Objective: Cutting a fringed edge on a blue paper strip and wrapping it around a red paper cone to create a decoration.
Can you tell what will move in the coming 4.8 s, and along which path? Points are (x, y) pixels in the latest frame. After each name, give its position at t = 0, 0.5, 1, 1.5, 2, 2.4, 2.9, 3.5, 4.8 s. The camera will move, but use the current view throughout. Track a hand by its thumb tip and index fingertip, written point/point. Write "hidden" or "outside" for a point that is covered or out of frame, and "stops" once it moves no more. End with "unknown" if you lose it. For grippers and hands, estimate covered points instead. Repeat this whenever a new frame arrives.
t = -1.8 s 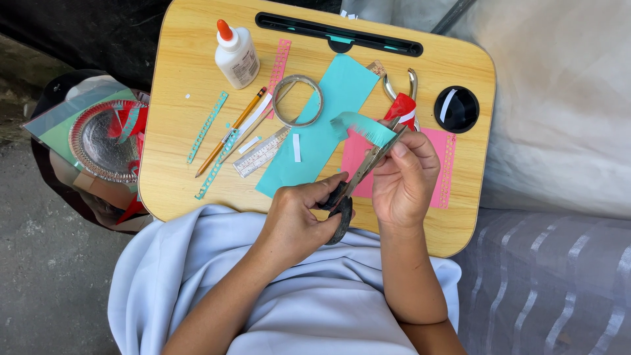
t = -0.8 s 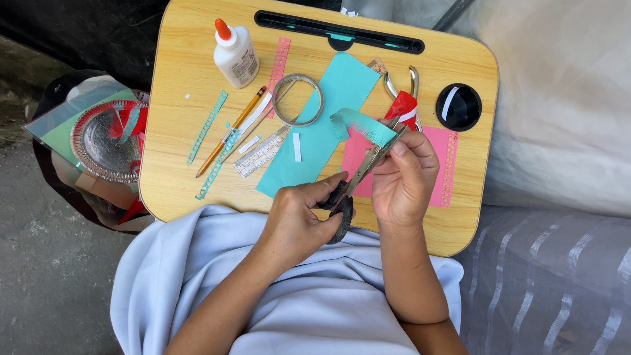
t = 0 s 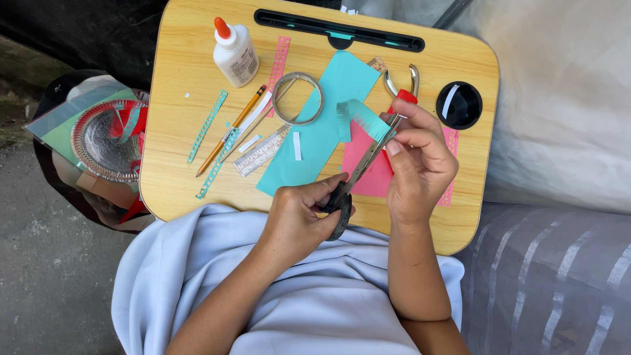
black-handled scissors: (356, 177) (360, 179) (359, 178) (355, 178) (351, 187) (347, 187) stops
fringed blue paper strip: (355, 108) (355, 115) (355, 118) (356, 119) (350, 125) (351, 125) (348, 120) stops
left hand: (341, 214)/(345, 178) (343, 214)/(350, 175) (342, 214)/(348, 175) (339, 212)/(346, 173) (330, 222)/(341, 185) (325, 223)/(333, 182) stops
right hand: (389, 141)/(393, 144) (401, 144)/(400, 145) (398, 143)/(397, 144) (392, 143)/(393, 145) (386, 166)/(386, 140) (387, 161)/(386, 137) (383, 158)/(382, 134) stops

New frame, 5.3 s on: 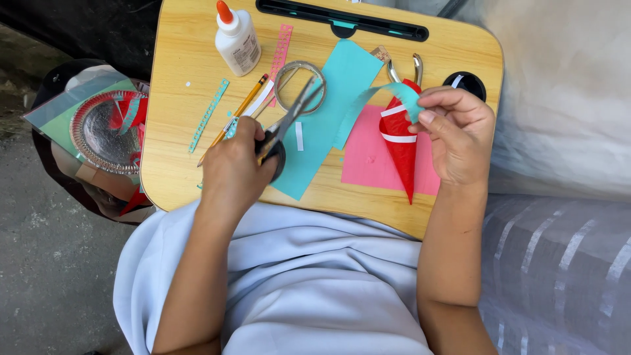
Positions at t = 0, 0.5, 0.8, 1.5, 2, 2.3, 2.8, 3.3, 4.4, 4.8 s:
black-handled scissors: (283, 124) (290, 101) (291, 101) (291, 107) (285, 114) stops
fringed blue paper strip: (383, 89) (383, 108) (370, 126) (361, 143) (339, 131) (330, 131) (318, 135) (320, 148) (254, 157) (254, 157)
red paper cone: (400, 137) (400, 137) (400, 137) (400, 137) (400, 137) (400, 137) (400, 137) (400, 137) (374, 136) (366, 138)
white tape backing strip: (398, 139) (398, 139) (398, 139) (398, 139) (398, 139) (398, 139) (398, 139) (398, 139) (376, 153) (378, 154)
left hand: (275, 163)/(259, 140) (282, 128)/(271, 119) (272, 121)/(272, 112) (278, 113)/(282, 112) (346, 133)/(343, 129) (342, 135)/(332, 136) (290, 121)/(281, 126) (273, 134)/(268, 128) (387, 162)/(357, 76) (377, 155)/(357, 69)
right hand: (424, 112)/(424, 102) (422, 126)/(443, 100) (414, 135)/(432, 110) (402, 146)/(416, 126) (399, 158)/(389, 114) (360, 161)/(357, 161) (399, 161)/(404, 154) (391, 165)/(390, 163) (364, 171)/(396, 135) (376, 169)/(394, 142)

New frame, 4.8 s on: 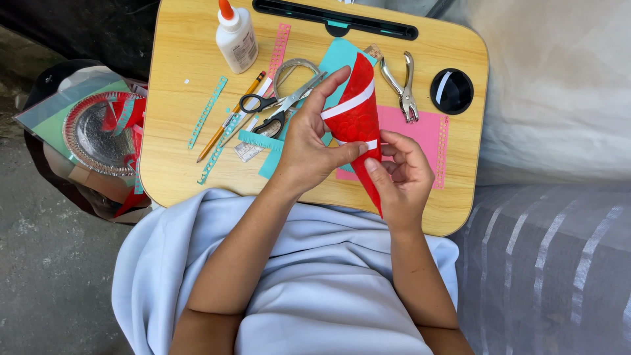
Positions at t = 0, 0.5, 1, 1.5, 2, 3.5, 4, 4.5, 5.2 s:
red paper cone: (357, 122) (346, 129) (343, 135) (343, 129) (337, 124) (347, 127) stops
white tape backing strip: (367, 145) (338, 141) (352, 140) (352, 132) (345, 129) (348, 130) stops
left hand: (367, 146)/(345, 62) (357, 145)/(337, 63) (345, 133)/(294, 65) (359, 145)/(357, 144) (355, 138)/(351, 142) (352, 144)/(351, 148) stops
right hand: (366, 160)/(382, 134) (367, 157)/(368, 145) (372, 150)/(371, 147) (369, 147)/(372, 151) (361, 147)/(364, 150) stops

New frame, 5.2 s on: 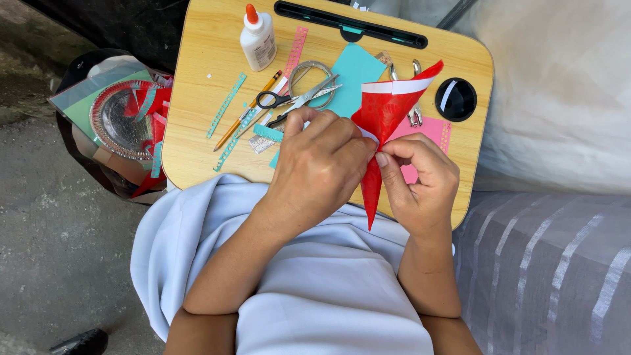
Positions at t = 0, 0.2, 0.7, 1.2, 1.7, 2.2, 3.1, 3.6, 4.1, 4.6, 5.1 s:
red paper cone: (382, 121) (379, 123) (363, 139) (360, 124) (359, 125) (360, 127) (356, 125) (368, 133) (373, 143) (379, 151) (377, 150)
white tape backing strip: (368, 134) (372, 137) (363, 153) (361, 147) (360, 146) (358, 146) (357, 140) (375, 144) hidden hidden hidden
left hand: (372, 145)/(371, 149) (369, 141)/(372, 145) (360, 156)/(351, 73) (359, 153)/(347, 83) (361, 151)/(348, 87) (359, 151)/(346, 87) (353, 146)/(341, 83) (372, 150)/(372, 143) (373, 144)/(377, 147) (377, 152)/(378, 156) (374, 155)/(373, 160)
right hand: (380, 148)/(378, 154) (382, 148)/(379, 154) (387, 164)/(388, 162) (383, 154)/(388, 151) (384, 152)/(384, 147) (385, 150)/(380, 146) (384, 154)/(382, 149) (380, 153)/(382, 153) (376, 156)/(380, 157) (379, 167)/(382, 167) (377, 172)/(382, 172)

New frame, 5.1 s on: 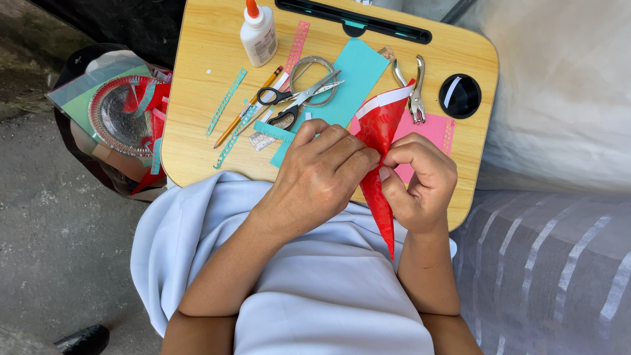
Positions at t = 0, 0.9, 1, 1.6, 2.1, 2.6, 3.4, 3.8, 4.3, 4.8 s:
red paper cone: (379, 148) (378, 148) (378, 147) (380, 147) (374, 132) (382, 129) (350, 109) (358, 119) (386, 112) (410, 95)
white tape backing strip: hidden hidden hidden hidden hidden (358, 142) (347, 120) (347, 130) (234, 67) (229, 60)
left hand: (376, 153)/(374, 158) (368, 166)/(368, 161) (369, 164)/(368, 161) (369, 172)/(371, 161) (365, 154)/(367, 154) (342, 139)/(347, 145) (350, 135)/(353, 138) (322, 120)/(326, 125) (218, 74)/(225, 73) (274, 96)/(268, 86)
right hand: (379, 170)/(384, 170) (384, 180)/(385, 173) (384, 180)/(385, 171) (384, 179)/(384, 172) (383, 170)/(385, 166) (404, 153)/(406, 151) (335, 166)/(347, 121) (362, 152)/(348, 152) (388, 144)/(368, 149) (416, 134)/(408, 116)

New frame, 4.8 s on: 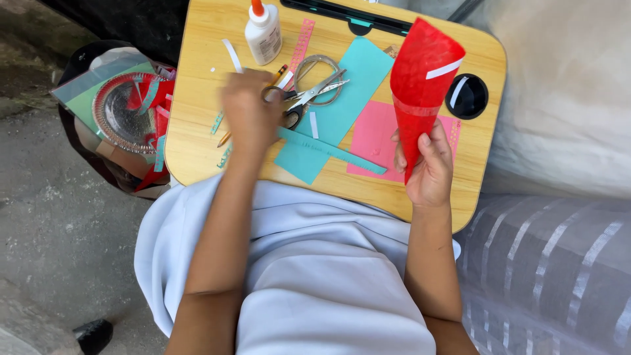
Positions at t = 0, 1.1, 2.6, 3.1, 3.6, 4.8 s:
fringed blue paper strip: (330, 151) (331, 160) (337, 165) (342, 165) (345, 161) (346, 158)
red paper cone: (419, 94) (399, 106) (379, 107) (381, 116) stops
left hand: (279, 92)/(274, 81) (357, 158)/(362, 159) (360, 171)/(359, 163) (361, 170)/(361, 164) (363, 160)/(355, 156) (359, 153)/(348, 155)
right hand: (425, 134)/(416, 115) (400, 139)/(393, 104) (381, 154)/(394, 123) (375, 155)/(390, 122) (373, 159)/(389, 128) (367, 164)/(386, 133)

